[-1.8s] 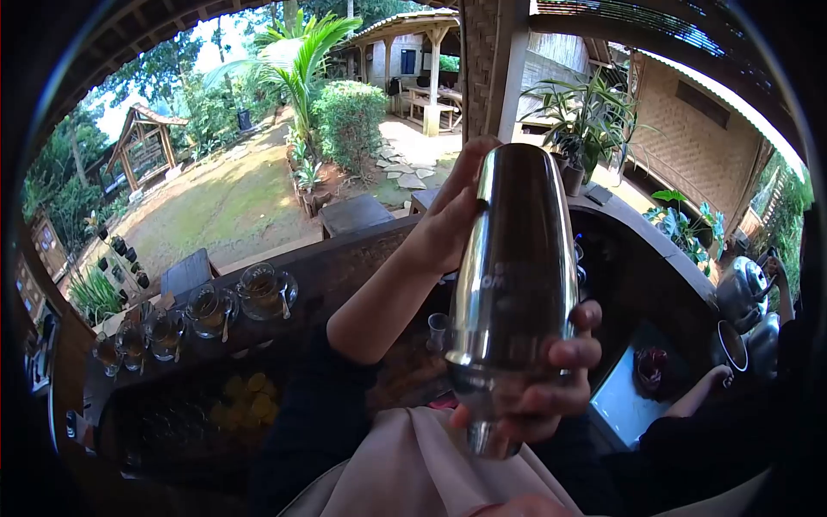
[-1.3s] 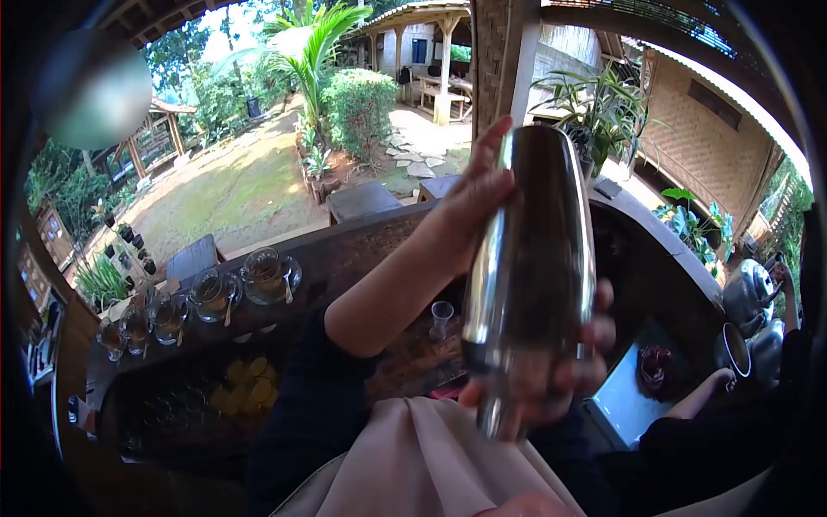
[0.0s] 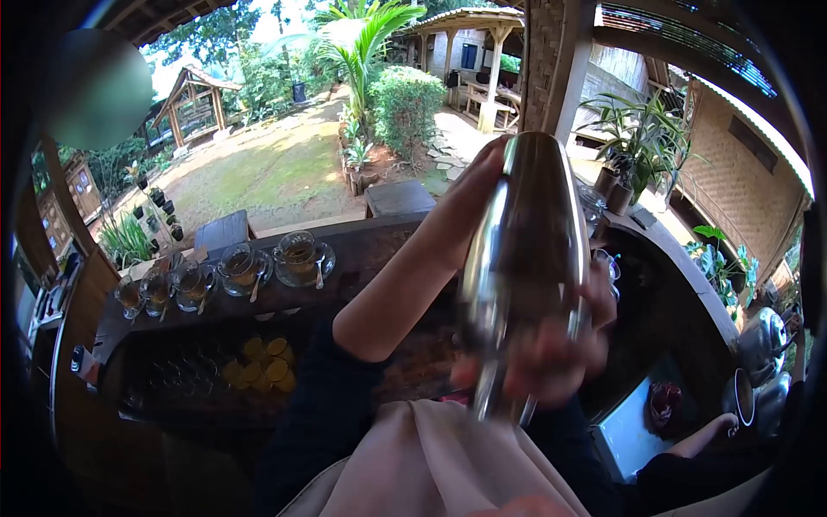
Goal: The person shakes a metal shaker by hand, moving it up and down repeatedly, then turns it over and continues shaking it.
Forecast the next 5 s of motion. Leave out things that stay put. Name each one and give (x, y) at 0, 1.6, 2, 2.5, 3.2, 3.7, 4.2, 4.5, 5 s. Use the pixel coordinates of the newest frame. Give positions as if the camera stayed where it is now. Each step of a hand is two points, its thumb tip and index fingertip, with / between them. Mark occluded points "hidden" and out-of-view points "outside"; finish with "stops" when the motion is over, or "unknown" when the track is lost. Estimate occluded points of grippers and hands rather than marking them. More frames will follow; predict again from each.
stainless steel cocktail shaker: (526, 269) (181, 368) (165, 400) (178, 365) (223, 308) (292, 307) (284, 350) (209, 348) (174, 344)
left hand: (501, 156)/(533, 161) (143, 330)/(163, 310) (112, 355)/(117, 316) (130, 315)/(157, 282) (185, 289)/(210, 266) (222, 280)/(264, 249) (219, 326)/(248, 289) (184, 353)/(197, 319) (154, 348)/(162, 324)
right hand: (463, 369)/(540, 357) (189, 405)/(169, 383) (197, 461)/(186, 458) (187, 403)/(180, 413) (213, 347)/(201, 301) (290, 357)/(294, 315) (287, 384)/(271, 348) (224, 381)/(202, 345) (191, 382)/(164, 347)

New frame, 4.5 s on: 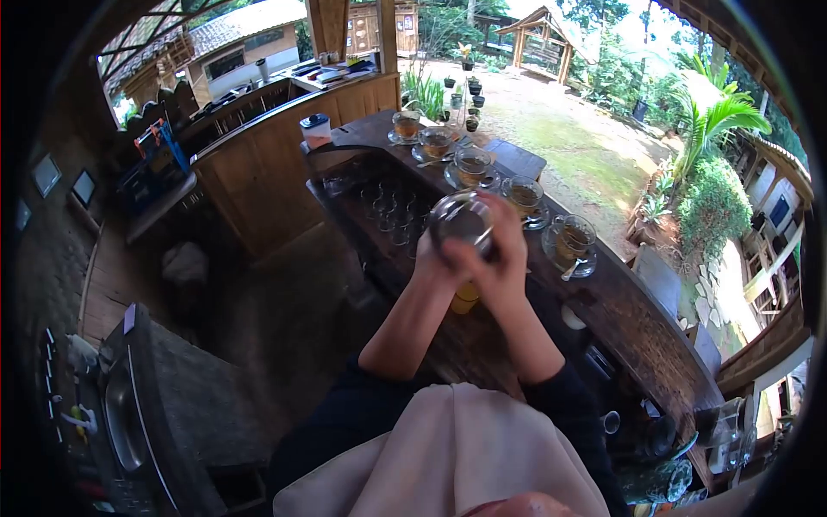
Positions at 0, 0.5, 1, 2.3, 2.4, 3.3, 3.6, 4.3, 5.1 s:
stainless steel cocktail shaker: (461, 226) (434, 193) (437, 191) (434, 251) (431, 223) (535, 228) (592, 231) (702, 337) (712, 399)
left hand: (430, 207)/(468, 197) (407, 177)/(435, 170) (433, 170)/(459, 168) (382, 184)/(435, 172) (397, 178)/(437, 175) (517, 153)/(553, 143) (588, 161)/(619, 173) (731, 229)/(757, 245) unknown
right hand: (452, 260)/(472, 220) (421, 230)/(432, 186) (427, 208)/(430, 173) (420, 296)/(416, 296) (426, 267)/(422, 238) (493, 283)/(513, 296) (547, 268)/(566, 258) (619, 375)/(636, 414) (614, 442)/(587, 471)

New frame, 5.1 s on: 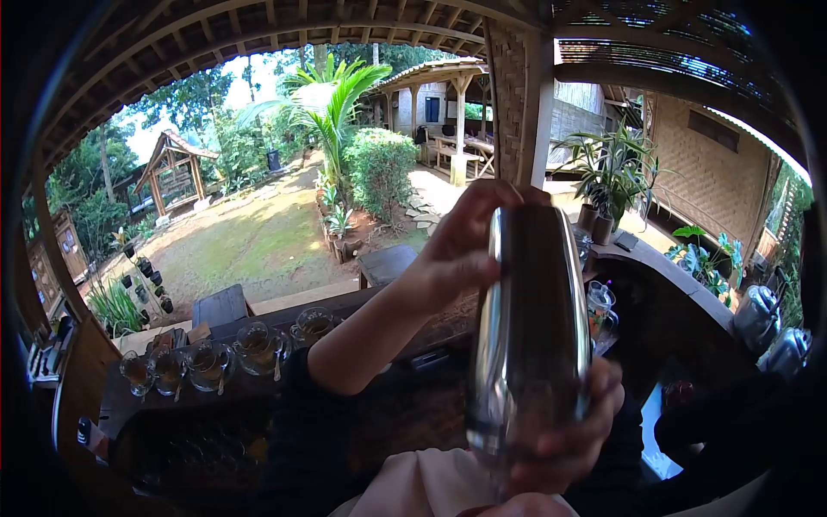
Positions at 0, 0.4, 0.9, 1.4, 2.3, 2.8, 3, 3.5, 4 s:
stainless steel cocktail shaker: (530, 339) (536, 273) (545, 284) (519, 287) (320, 303) (257, 343) (308, 477) (297, 490) (284, 487)
left hand: (495, 233)/(521, 192) (510, 199)/(533, 202) (508, 213)/(534, 212) (476, 220)/(502, 214) (266, 290)/(295, 271) (254, 335)/(249, 314) (232, 491)/(198, 407) (190, 494)/(187, 433) (177, 483)/(184, 416)
right hand: (514, 418)/(527, 448) (525, 337)/(555, 317) (545, 327)/(566, 322) (524, 326)/(535, 314) (341, 354)/(316, 311) (262, 386)/(238, 339) (371, 510)/outside outside outside

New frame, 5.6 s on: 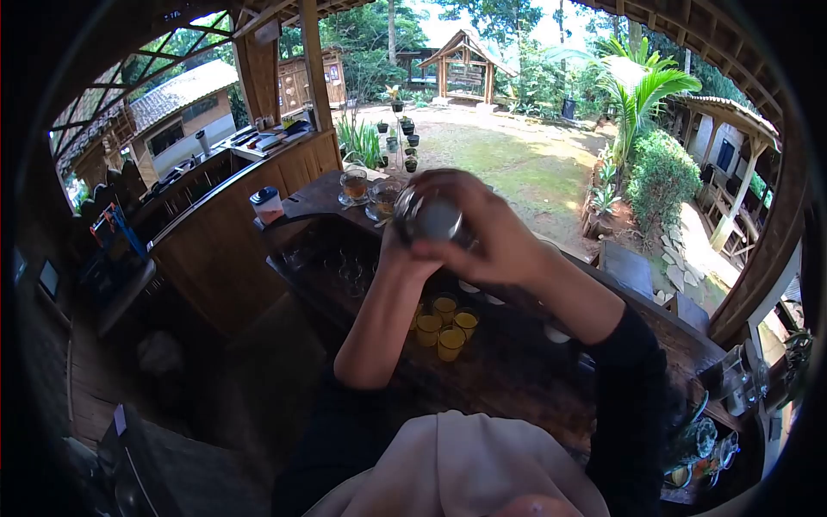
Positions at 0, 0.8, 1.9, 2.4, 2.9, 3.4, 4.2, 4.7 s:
stainless steel cocktail shaker: (430, 217) (462, 313) (460, 248) (446, 231) (456, 228) (458, 239) (465, 329) (481, 330)
left hand: (419, 201)/(443, 190) (375, 226)/(444, 192) (429, 212)/(464, 203) (426, 204)/(461, 201) (433, 216)/(453, 206) (429, 226)/(459, 218) (411, 267)/(454, 233) (427, 261)/(478, 246)
right hand: (430, 271)/(420, 228) (477, 430)/(462, 446) (473, 294)/(470, 269) (457, 277)/(455, 242) (451, 258)/(455, 224) (446, 271)/(452, 231) (455, 391)/(453, 391) (474, 395)/(479, 395)

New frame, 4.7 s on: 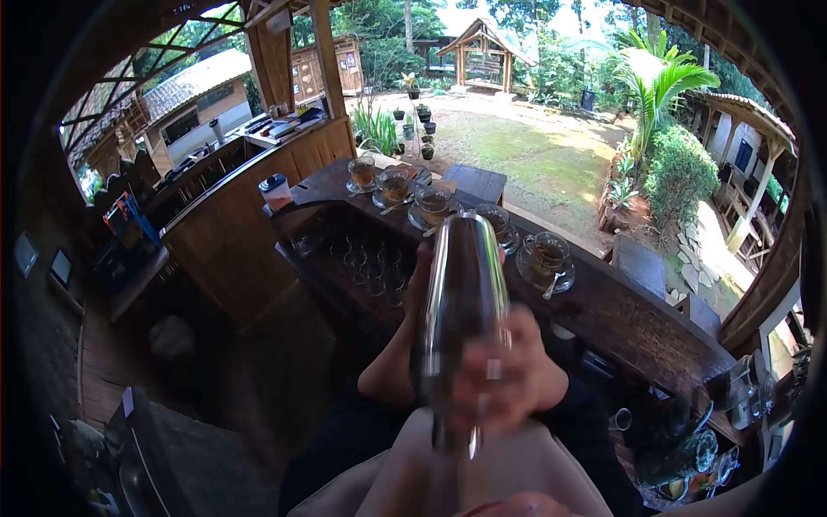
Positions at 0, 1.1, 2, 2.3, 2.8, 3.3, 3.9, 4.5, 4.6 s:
stainless steel cocktail shaker: (463, 326) (434, 274) (429, 295) (472, 274) (518, 303) (547, 348) (577, 365) (639, 332) (650, 345)
left hand: (415, 251)/(467, 237) (429, 262)/(458, 256) (394, 222)/(444, 214) (453, 209)/(492, 209) (526, 215)/(576, 232) (561, 235)/(613, 259) (581, 253)/(645, 275) (641, 274)/(666, 292) (638, 273)/(665, 293)
right hand: (452, 392)/(453, 394) (429, 318)/(437, 273) (413, 350)/(413, 352) (444, 336)/(443, 318) (476, 343)/(470, 346) (500, 391)/(498, 413) (565, 375)/(566, 377) (623, 351)/(659, 334) (626, 373)/(667, 358)

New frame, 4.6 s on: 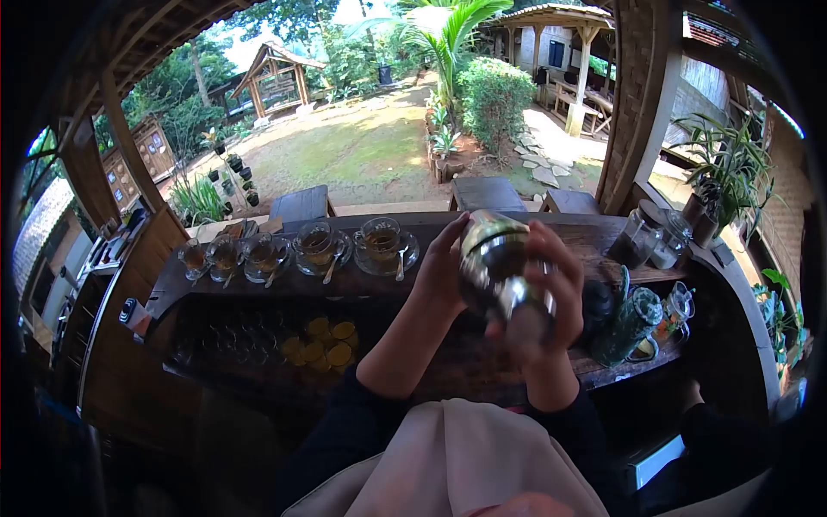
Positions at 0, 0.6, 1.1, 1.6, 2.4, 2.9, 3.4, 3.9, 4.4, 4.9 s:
stainless steel cocktail shaker: (504, 274) (383, 357) (299, 375) (273, 373) (257, 339) (249, 337) (248, 325) (240, 341) (223, 366) (256, 351)
left hand: (459, 214)/(499, 216) (318, 248)/(394, 218) (235, 303)/(262, 257) (209, 324)/(248, 287) (222, 316)/(247, 292) (206, 306)/(235, 277) (221, 286)/(253, 268) (215, 283)/(244, 255) (191, 305)/(211, 282) (217, 275)/(247, 246)
right hand: (486, 319)/(518, 284) (391, 409)/(390, 446) (329, 440)/(330, 470) (299, 421)/(304, 443) (261, 380)/(240, 355) (261, 379)/(241, 370) (258, 375)/(233, 369) (253, 406)/(230, 404) (247, 432)/(225, 437) (281, 410)/(260, 418)

